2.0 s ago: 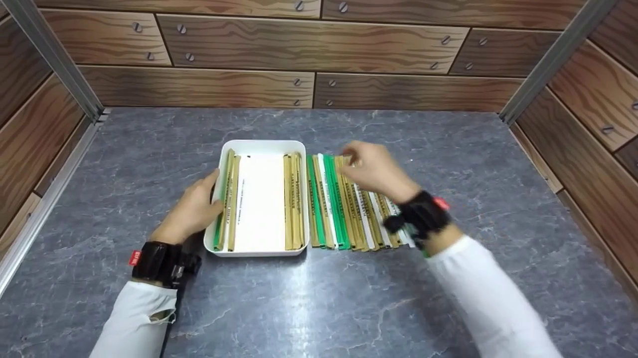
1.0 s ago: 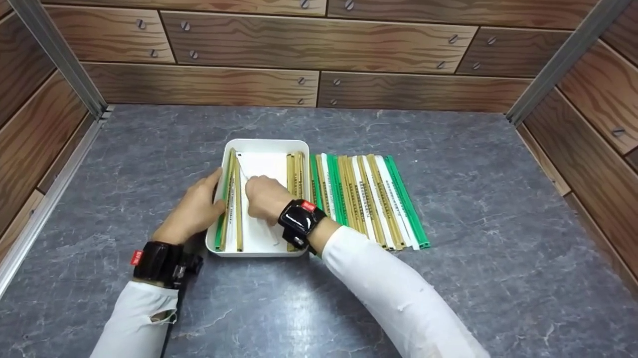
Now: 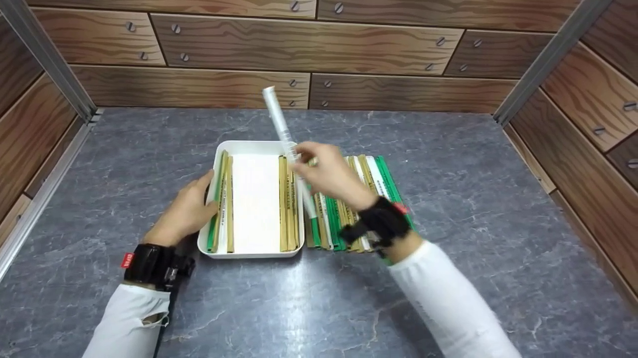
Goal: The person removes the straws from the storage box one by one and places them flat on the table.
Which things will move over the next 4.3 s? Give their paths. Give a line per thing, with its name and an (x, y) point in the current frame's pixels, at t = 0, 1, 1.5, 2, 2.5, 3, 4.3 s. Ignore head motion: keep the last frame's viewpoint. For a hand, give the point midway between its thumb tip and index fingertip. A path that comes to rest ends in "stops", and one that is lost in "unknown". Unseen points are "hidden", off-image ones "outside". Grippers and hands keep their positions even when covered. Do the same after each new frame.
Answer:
white paper-wrapped straw: (290, 152) (417, 195) (408, 202) stops
brown paper-wrapped straw: (230, 204) (230, 204) (230, 204) (230, 204) (230, 204) (230, 204) (252, 196)
right hand: (303, 167) (423, 199) (417, 205) (414, 203) (408, 193) (294, 180) (269, 206)

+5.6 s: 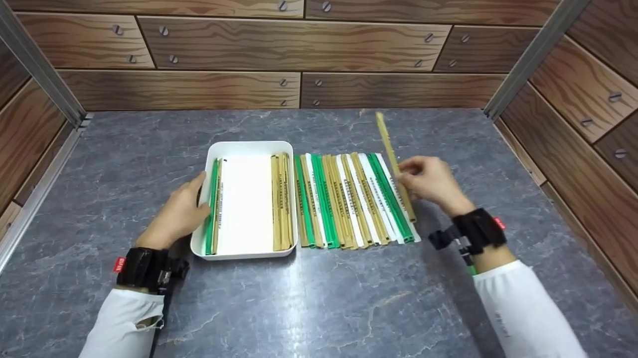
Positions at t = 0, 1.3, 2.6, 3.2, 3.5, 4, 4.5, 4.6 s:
brown paper-wrapped straw: (396, 167) (402, 193) (397, 189) stops
white paper-wrapped straw: (221, 205) (221, 205) (221, 205) (222, 205) (234, 204) (249, 202) (300, 152) (334, 146)
right hand: (403, 180) (411, 200) (258, 192) (237, 217) (246, 217) (263, 208) (314, 170) (343, 163)

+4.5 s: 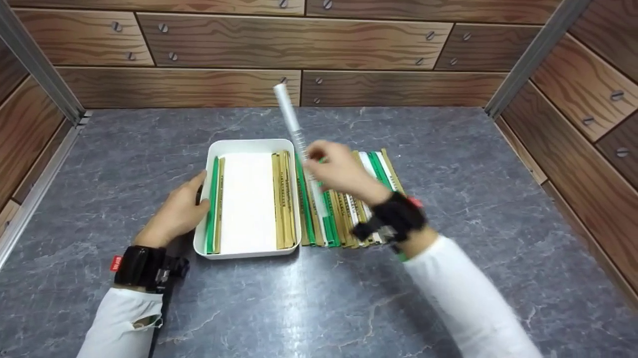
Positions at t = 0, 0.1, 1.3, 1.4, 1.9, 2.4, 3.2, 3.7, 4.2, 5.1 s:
white paper-wrapped straw: (301, 150) (336, 144) (413, 192) (412, 192) (409, 191) (402, 190) stops
brown paper-wrapped straw: (219, 205) (219, 205) (219, 205) (219, 205) (219, 205) (219, 205) (219, 205) (225, 203) (239, 200) (275, 156)
right hand: (314, 168) (344, 162) (418, 196) (419, 196) (417, 197) (401, 178) (241, 209) (241, 216) (252, 210) (292, 177)

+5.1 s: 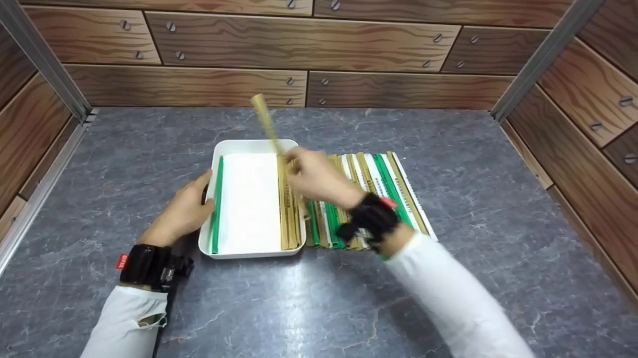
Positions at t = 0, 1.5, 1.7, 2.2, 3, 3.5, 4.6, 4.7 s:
brown paper-wrapped straw: (282, 157) (422, 194) (422, 195) (420, 196) (418, 180) stops
green paper-wrapped straw: (217, 204) (217, 204) (217, 204) (217, 204) (217, 204) (217, 204) (241, 199) (243, 196)
right hand: (298, 178) (427, 201) (427, 200) (424, 201) (338, 170) (245, 202) (256, 213) (260, 211)

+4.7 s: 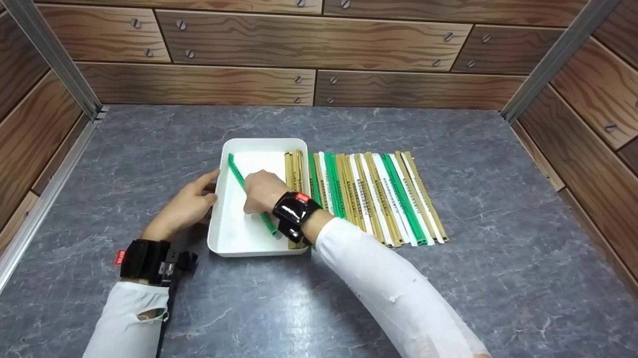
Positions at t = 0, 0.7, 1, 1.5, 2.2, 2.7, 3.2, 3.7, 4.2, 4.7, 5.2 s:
green paper-wrapped straw: (251, 195) (274, 177) (326, 150) (422, 161) (436, 194) stops
brown paper-wrapped straw: (288, 173) (288, 173) (288, 173) (288, 173) (288, 173) (288, 173) (288, 173) (288, 173) (288, 173) (291, 201) (288, 201)
right hand: (267, 209) (300, 192) (345, 174) (430, 178) (443, 205) (441, 199) (438, 198) (430, 181) (317, 168) (292, 189) (289, 196)

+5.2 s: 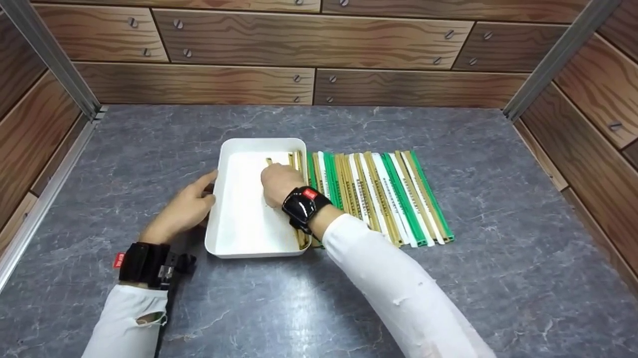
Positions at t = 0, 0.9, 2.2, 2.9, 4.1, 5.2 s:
brown paper-wrapped straw: (286, 201) (301, 157) (439, 192) stops
brown paper-wrapped straw: (293, 200) (293, 200) (293, 200) (293, 200) (293, 201) (283, 192)
right hand: (287, 196) (309, 152) (438, 188) (437, 191) (292, 183) (290, 189)

